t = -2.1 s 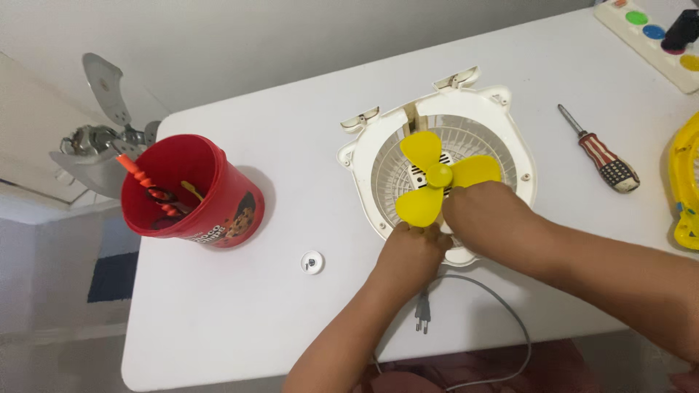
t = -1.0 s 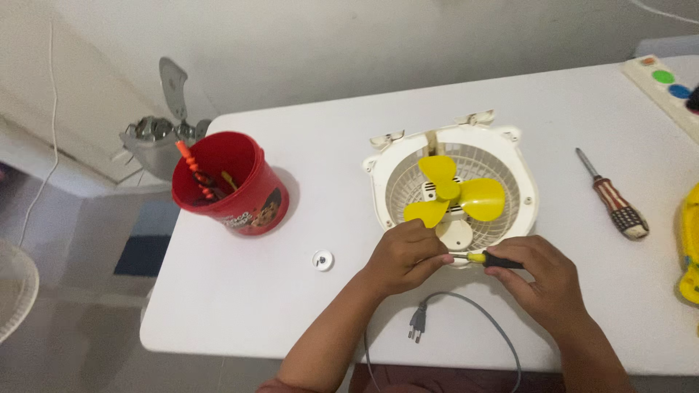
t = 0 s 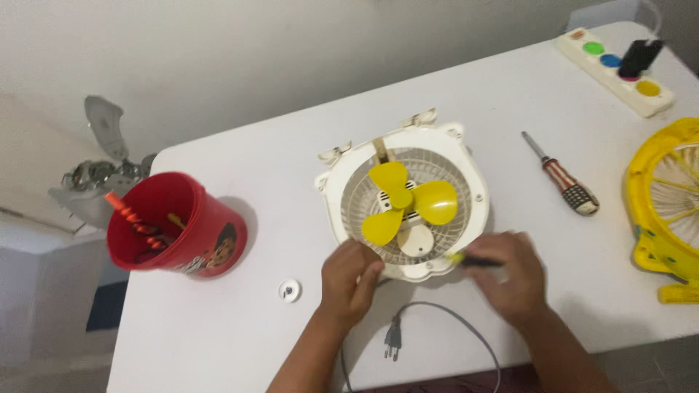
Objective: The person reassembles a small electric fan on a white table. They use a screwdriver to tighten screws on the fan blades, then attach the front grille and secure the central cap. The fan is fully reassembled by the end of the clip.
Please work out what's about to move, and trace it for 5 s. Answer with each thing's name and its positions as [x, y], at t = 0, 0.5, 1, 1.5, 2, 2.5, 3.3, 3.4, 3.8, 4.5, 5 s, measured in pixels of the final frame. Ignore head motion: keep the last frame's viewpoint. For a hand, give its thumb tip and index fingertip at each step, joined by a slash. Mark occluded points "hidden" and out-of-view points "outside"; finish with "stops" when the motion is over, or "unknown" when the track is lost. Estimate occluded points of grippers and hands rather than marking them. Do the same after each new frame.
small black and yellow screwdriver: [470, 260] [591, 163] [574, 144] [582, 158] stops
white fan body with yellow blades: [404, 202] [404, 202] [404, 202] [404, 202] [400, 199] [395, 197] [401, 194] [403, 201] [424, 239] [424, 250] [433, 249]
gray power cord with plug: [464, 323] [464, 323] [464, 323] [464, 323] [464, 323] [402, 300] [531, 197] [528, 158] [453, 123] [467, 102] [467, 102]
left hand: [383, 263]/[383, 266] [363, 242]/[364, 247] [359, 234]/[354, 236] [346, 212]/[341, 212] [365, 151]/[357, 133] [361, 153]/[350, 140] [355, 165]/[342, 155] [353, 174]/[339, 166] [349, 222]/[340, 212] [331, 247]/[331, 246] [340, 249]/[343, 253]
right hand: [460, 268]/[472, 248] [584, 185]/[587, 162] [568, 159]/[570, 143] [544, 156]/[548, 138] [471, 238]/[469, 214] [406, 321]/[377, 285] [520, 160]/[519, 166] [522, 128]/[515, 136] [417, 94]/[415, 101] [406, 119]/[403, 94] [494, 173]/[492, 177]

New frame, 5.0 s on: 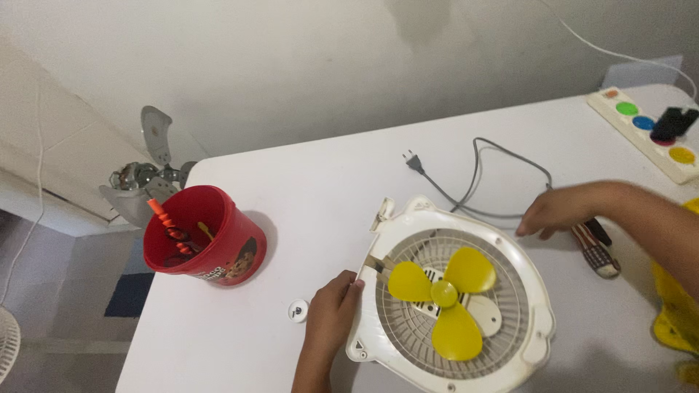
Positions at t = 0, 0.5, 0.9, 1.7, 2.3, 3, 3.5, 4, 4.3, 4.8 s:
white fan body with yellow blades: [450, 297] [447, 289] [437, 258] [433, 246] stops
yellow and blue minion front grille: [677, 300] [677, 300] [677, 300] [677, 300] outside outside [460, 226] [410, 245] [403, 250] [432, 232]
left hand: [357, 283]/[359, 286] [364, 328]/[373, 314] [447, 343]/[436, 314] [483, 324]/[489, 310] [506, 364]/[509, 351] [494, 327]/[466, 253] [407, 320]/[378, 264] [383, 327]/[358, 289] [379, 329]/[359, 297] [379, 319]/[365, 295]
right hand: [521, 228]/[519, 232] [577, 311]/[569, 266] [522, 260]/[523, 227] [624, 341]/[663, 311] outside outside [584, 242]/[572, 234] [532, 261]/[537, 262] [524, 268]/[530, 274] [500, 347]/[515, 304]

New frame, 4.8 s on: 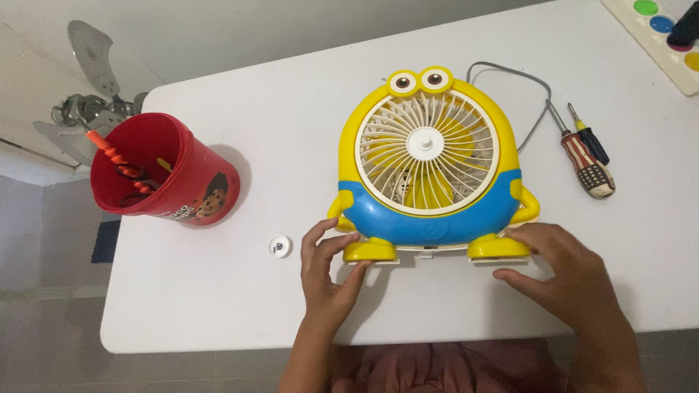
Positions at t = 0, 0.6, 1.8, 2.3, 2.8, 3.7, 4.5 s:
left hand: [369, 261]/[352, 237] [372, 263]/[356, 242] [357, 260]/[337, 230] [362, 246]/[331, 222] [340, 209]/[353, 224] [361, 96]/[358, 120] [265, 215]/[261, 212]
right hand: [496, 276]/[514, 232] [505, 263]/[511, 230] [516, 258]/[533, 232] [535, 241]/[546, 234] [543, 205]/[526, 213] [473, 73]/[473, 96] [504, 98]/[506, 96]

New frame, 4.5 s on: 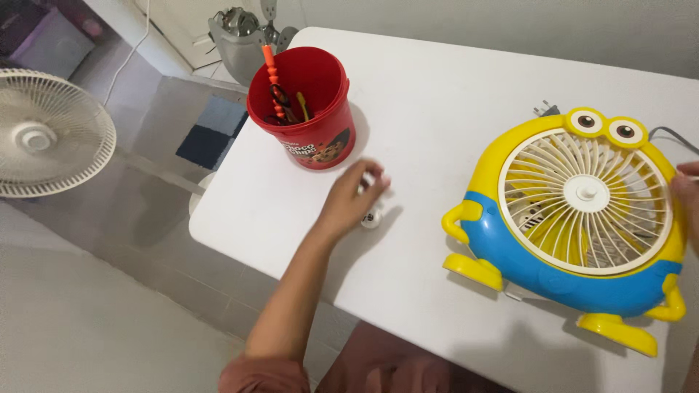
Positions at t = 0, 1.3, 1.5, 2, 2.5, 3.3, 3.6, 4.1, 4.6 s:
round white center cap: [370, 218] [374, 184] [380, 182] [395, 183] [366, 170] [500, 222] [610, 191] [598, 184] [600, 196]
bunch of small dark screws: [369, 218] [374, 183] [377, 183] [386, 182] [395, 181] stops
left hand: [389, 181]/[382, 176] [373, 190]/[377, 174] [376, 190]/[384, 172] [382, 182]/[397, 179] [360, 181]/[379, 160] [501, 245]/[512, 201] [615, 222]/[653, 168] [574, 201]/[607, 162] [573, 211]/[614, 178]
right hand: [677, 177]/[676, 175] [637, 219]/[645, 213] [635, 222]/[642, 215] [631, 224]/[638, 218] [635, 225]/[641, 220] [670, 267]/[670, 244] [654, 177]/[613, 164] [593, 203]/[613, 176] [595, 215]/[608, 182]

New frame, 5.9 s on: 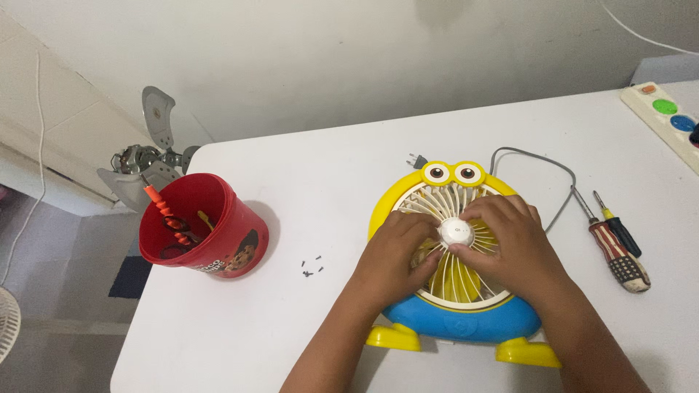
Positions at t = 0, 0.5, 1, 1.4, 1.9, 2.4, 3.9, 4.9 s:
right hand: [452, 255]/[465, 220] [460, 248]/[460, 214] [461, 249]/[465, 213] [455, 250]/[467, 217] [460, 251]/[465, 219] [463, 254]/[463, 218] [467, 252]/[458, 219] [459, 252]/[460, 220]

